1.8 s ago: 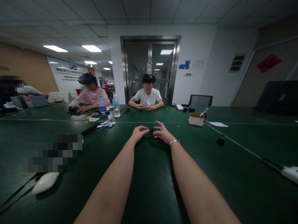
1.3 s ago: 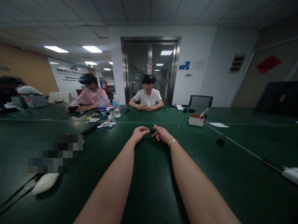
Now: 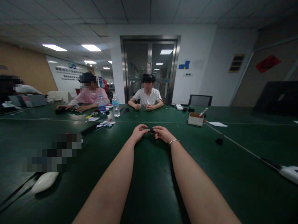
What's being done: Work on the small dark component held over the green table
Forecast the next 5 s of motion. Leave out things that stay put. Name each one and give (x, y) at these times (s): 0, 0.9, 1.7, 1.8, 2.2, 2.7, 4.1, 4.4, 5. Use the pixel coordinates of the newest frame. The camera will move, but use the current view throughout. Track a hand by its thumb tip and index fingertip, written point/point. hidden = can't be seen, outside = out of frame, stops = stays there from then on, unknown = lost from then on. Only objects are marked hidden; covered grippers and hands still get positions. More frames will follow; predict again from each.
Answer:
left hand: (149, 130)/(147, 128) (150, 130)/(149, 129) (149, 128)/(148, 134) (149, 127)/(148, 134) (149, 129)/(150, 130) (149, 128)/(149, 132) (149, 130)/(149, 129) (149, 129)/(148, 130) (149, 127)/(147, 133)

